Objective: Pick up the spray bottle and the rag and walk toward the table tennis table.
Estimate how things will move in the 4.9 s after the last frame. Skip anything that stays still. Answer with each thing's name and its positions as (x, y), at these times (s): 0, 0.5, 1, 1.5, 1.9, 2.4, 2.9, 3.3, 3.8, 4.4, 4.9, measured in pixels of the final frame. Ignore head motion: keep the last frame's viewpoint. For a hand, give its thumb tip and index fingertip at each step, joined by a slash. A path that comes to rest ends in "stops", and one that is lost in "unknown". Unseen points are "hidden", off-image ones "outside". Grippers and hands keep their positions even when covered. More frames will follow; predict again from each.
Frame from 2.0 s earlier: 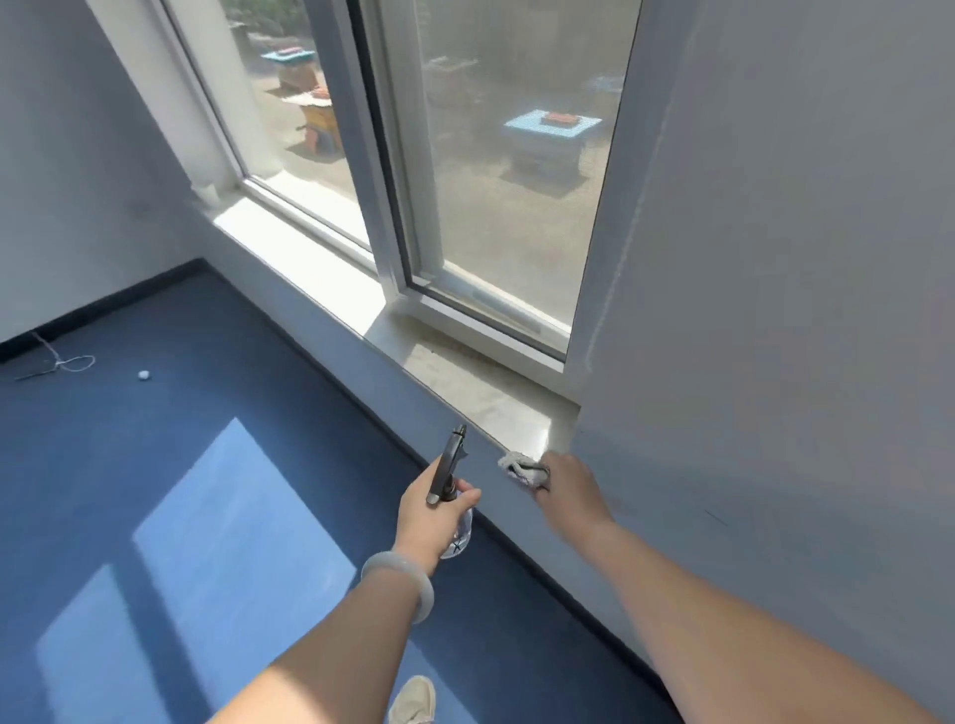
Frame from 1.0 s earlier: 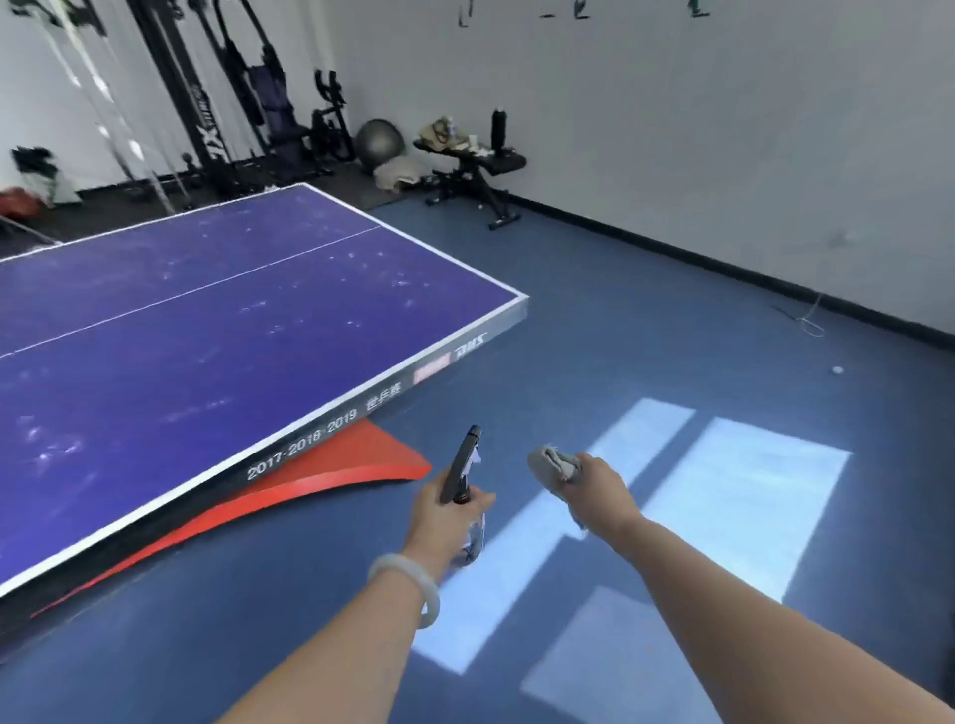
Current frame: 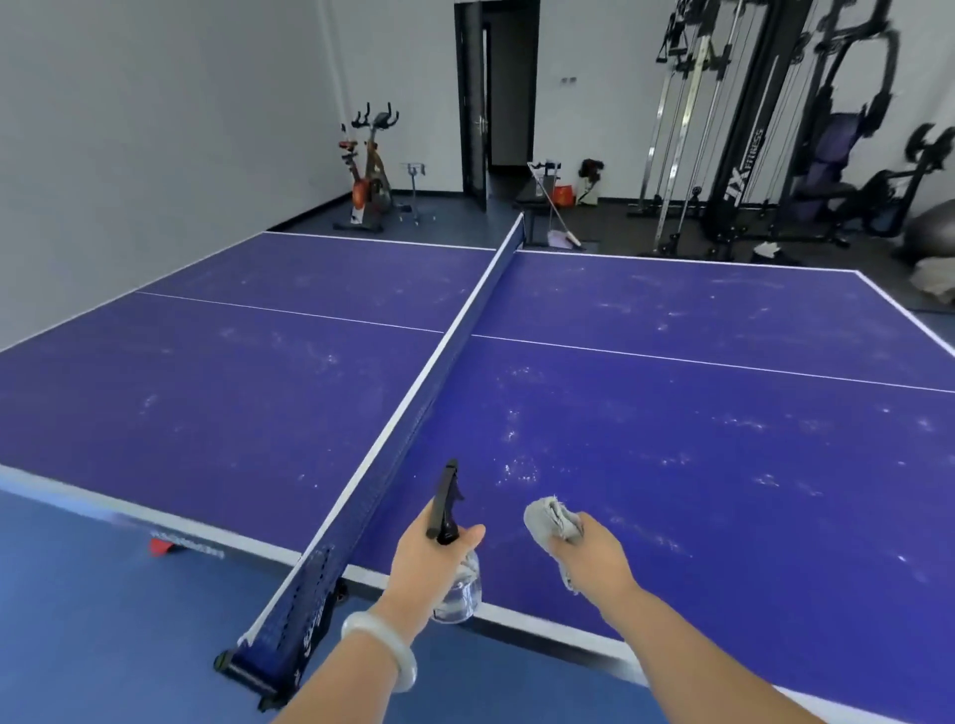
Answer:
clear spray bottle with black trigger: (452, 549) (515, 361) (652, 327) (570, 295) (437, 307) (246, 301) (264, 366) (388, 358) (424, 423) (390, 488) (389, 503)
gray rag: (552, 524) (599, 397) (708, 366) (625, 310) (504, 297) (363, 288) (349, 300) (453, 311) (495, 391) (469, 471) (468, 493)
left hand: (480, 528)/(463, 532) (542, 352)/(531, 343) (685, 321)/(671, 308) (591, 285)/(575, 278) (455, 293)/(439, 289) (262, 286)/(242, 286) (286, 354)/(268, 349) (409, 349)/(394, 341) (438, 423)/(431, 431) (414, 488)/(406, 484) (411, 516)/(385, 494)
right hand: (553, 540)/(556, 540) (599, 408)/(602, 413) (707, 377)/(709, 381) (625, 318)/(630, 322) (503, 301)/(511, 305) (357, 292)/(369, 295) (347, 305)/(356, 303) (452, 316)/(457, 315) (495, 396)/(499, 394) (467, 475)/(475, 472) (462, 493)/(472, 487)

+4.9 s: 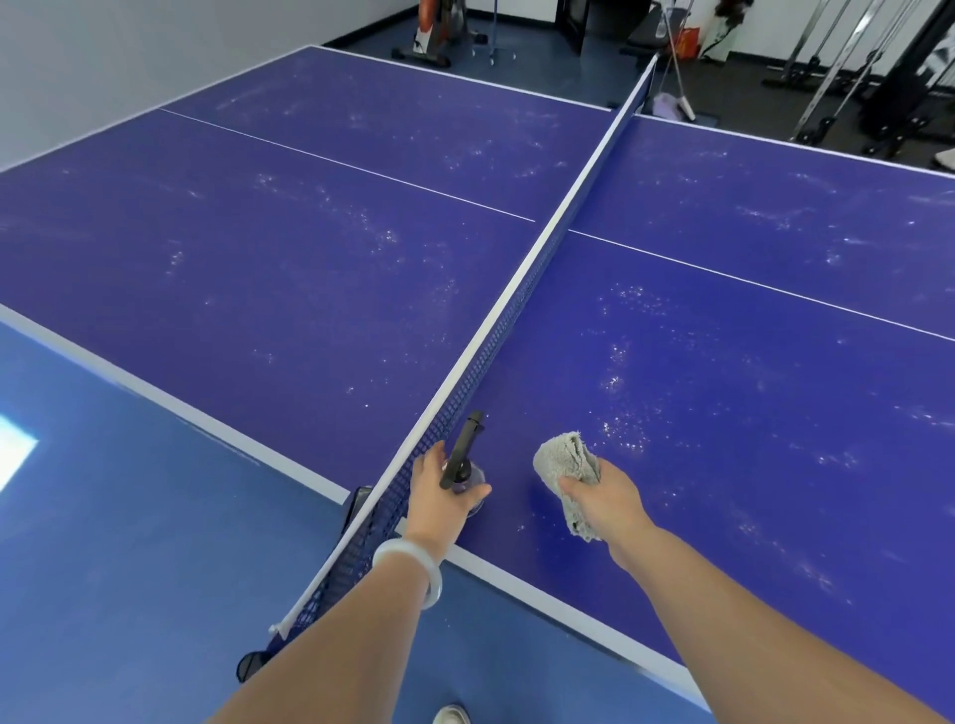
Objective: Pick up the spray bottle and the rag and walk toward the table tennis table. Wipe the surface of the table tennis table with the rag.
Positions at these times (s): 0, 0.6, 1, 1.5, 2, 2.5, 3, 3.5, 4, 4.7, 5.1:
gray rag: (567, 473) (621, 493) (668, 512) (678, 530) (642, 579) (624, 578) (571, 544) (570, 548) (570, 559) (645, 607) (585, 560)
left hand: (489, 488)/(456, 449) (595, 487)/(582, 492) (647, 491)/(618, 476) (667, 499)/(656, 477) (582, 502)/(611, 496) (640, 550)/(586, 506) (567, 500)/(526, 476) (569, 513)/(526, 481) (583, 519)/(537, 484) (657, 570)/(621, 525) (591, 516)/(556, 479)
right hand: (562, 475)/(571, 463) (629, 479)/(618, 476) (693, 488)/(705, 455) (672, 518)/(672, 500) (681, 567)/(685, 561) (703, 538)/(704, 504) (669, 500)/(683, 466) stops

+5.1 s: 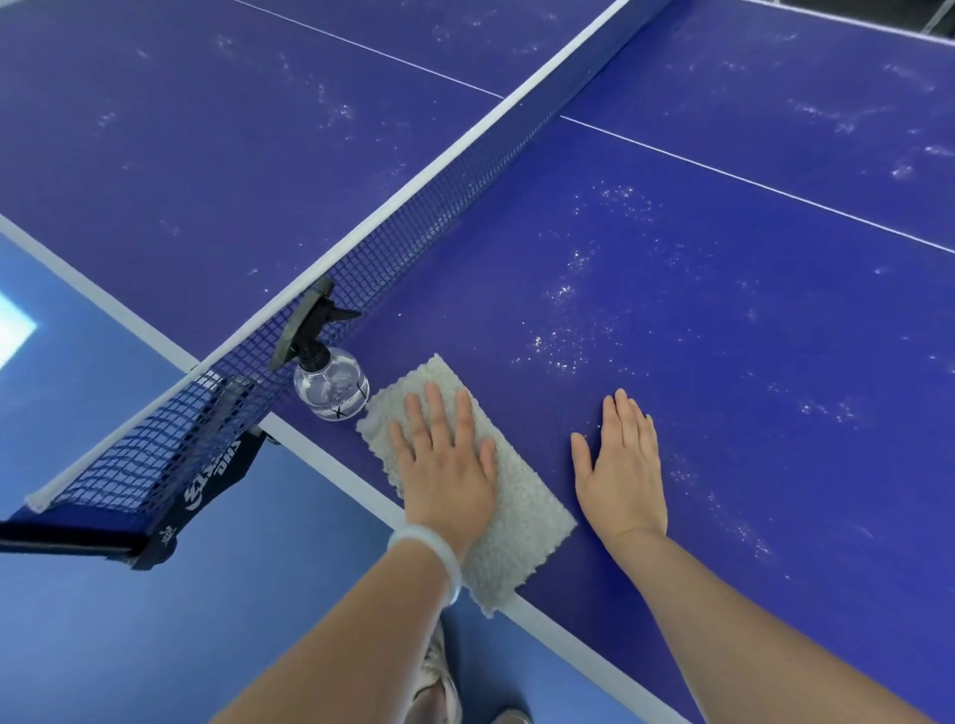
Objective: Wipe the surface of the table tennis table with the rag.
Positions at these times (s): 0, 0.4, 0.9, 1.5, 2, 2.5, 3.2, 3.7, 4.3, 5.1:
gray rag: (467, 484) (473, 453) (448, 381) (480, 386) (511, 427) (532, 469) (506, 488) (583, 534) (604, 546) (663, 473)
left hand: (483, 435)/(456, 390) (491, 410)/(464, 366) (457, 334)/(408, 313) (503, 353)/(485, 314) (550, 411)/(558, 365) (571, 451)/(576, 397) (540, 476)/(563, 427) (627, 513)/(628, 453) (510, 425)/(496, 381) (506, 425)/(495, 381)
right hand: (583, 431)/(616, 394) (612, 366)/(651, 345) (614, 341)/(660, 328) (610, 340)/(659, 326) (615, 336)/(656, 323) (729, 473)/(760, 449) (721, 476)/(757, 451) (719, 475)/(758, 450) (561, 506)/(580, 454) (631, 434)/(654, 394)

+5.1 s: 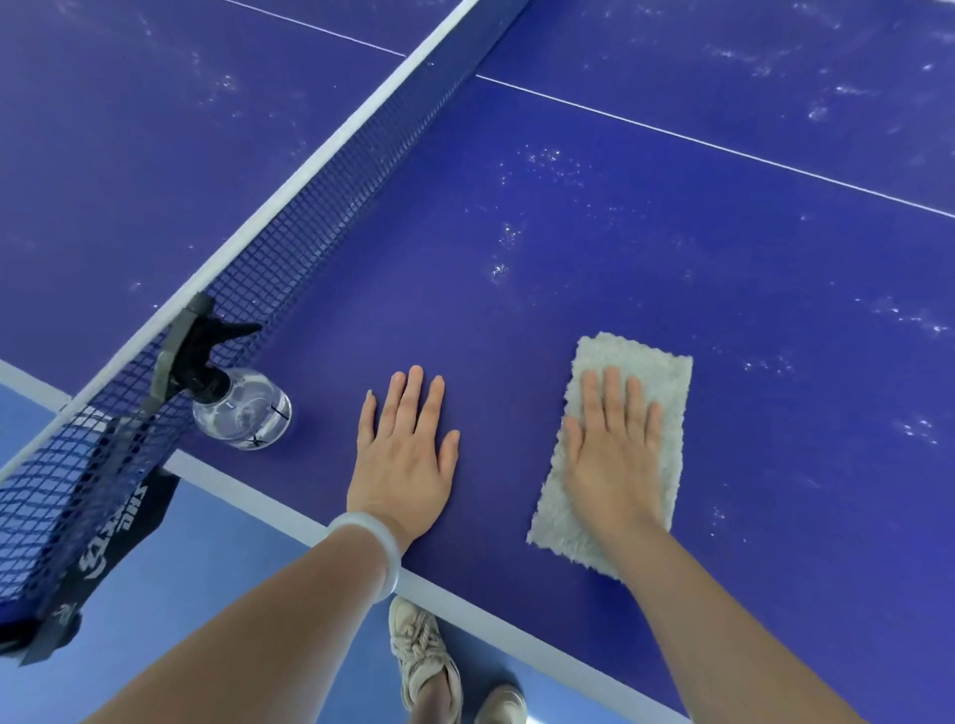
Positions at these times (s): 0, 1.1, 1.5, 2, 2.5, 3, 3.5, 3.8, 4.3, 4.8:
gray rag: (615, 455) (608, 522) (693, 596) (585, 459) (558, 363) (535, 275) (504, 239) (452, 277) (532, 286) (530, 264)
left hand: (448, 428)/(432, 380) (448, 431)/(430, 381) (450, 432)/(433, 382) (449, 429)/(436, 383) (409, 315)/(383, 294) (409, 314)/(384, 297) (408, 319)/(384, 299) (407, 319)/(383, 298) (436, 254)/(414, 226) (441, 231)/(415, 207)
right hand: (580, 419)/(599, 373) (578, 479)/(612, 432) (652, 548)/(681, 498) (556, 419)/(572, 376) (527, 335)/(534, 295) (503, 252)/(505, 219) (470, 224)/(463, 194) (416, 263)/(404, 229) (498, 265)/(501, 233) (497, 243)/(496, 212)

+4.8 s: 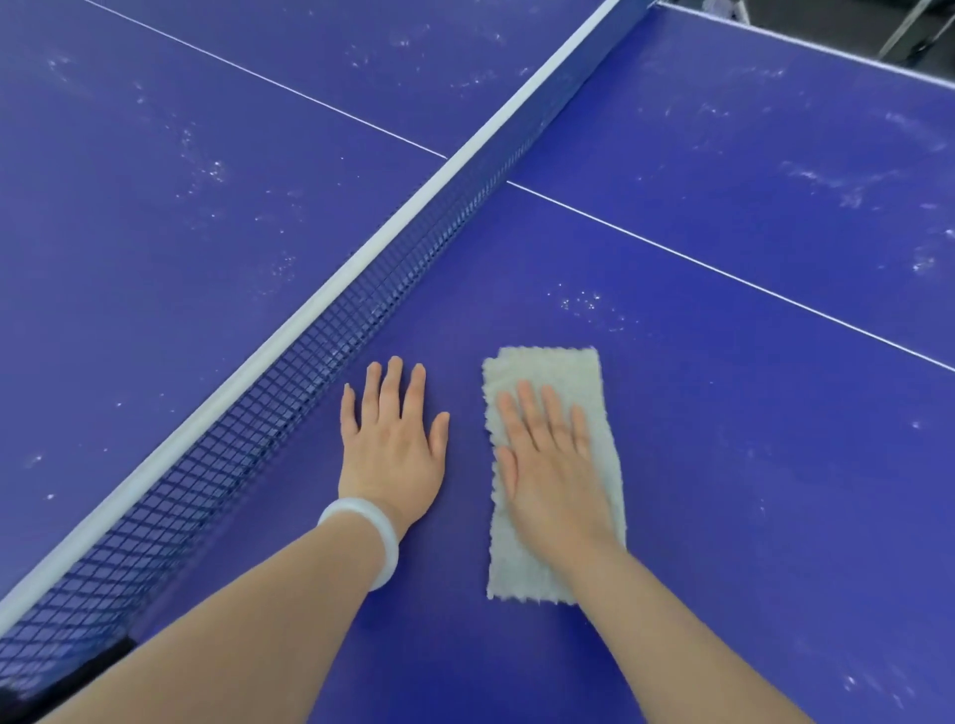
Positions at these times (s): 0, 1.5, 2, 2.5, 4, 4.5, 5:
gray rag: (552, 475) (683, 412) (638, 463) (660, 452) (699, 640) (575, 648) outside
left hand: (439, 413)/(412, 367) (439, 412)/(410, 367) (548, 410)/(536, 360) (577, 423)/(545, 368) (514, 479)/(506, 426) (441, 596)/(439, 525) (441, 597)/(439, 525)
right hand: (511, 442)/(513, 390) (657, 371)/(691, 344) (605, 424)/(626, 377) (623, 418)/(632, 369) (663, 586)/(709, 534) (534, 612)/(553, 536) outside/(538, 635)

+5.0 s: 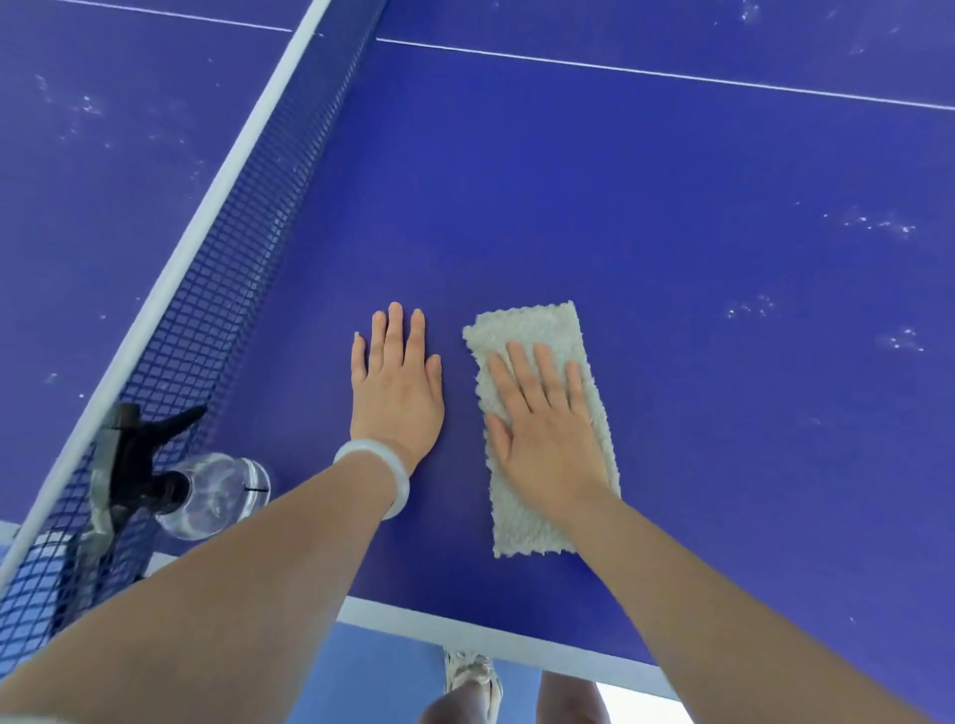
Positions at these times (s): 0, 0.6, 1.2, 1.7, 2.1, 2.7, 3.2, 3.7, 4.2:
gray rag: (540, 430) (613, 483) (715, 495) (869, 558) (822, 593) (866, 565) (716, 456) (736, 409) (768, 408)
left hand: (427, 354)/(410, 315) (432, 444)/(407, 389) (459, 437)/(425, 383) (609, 451)/(568, 395) (606, 446)/(570, 394) (594, 432)/(559, 395) (601, 370)/(560, 326) (613, 375)/(560, 327) (610, 372)/(558, 328)
right hand: (499, 411)/(507, 356) (570, 456)/(583, 400) (677, 458)/(699, 404) (826, 517)/(828, 457) (770, 576)/(755, 507) (820, 544)/(812, 476) (674, 437)/(664, 379) (694, 383)/(694, 332) (733, 378)/(747, 329)

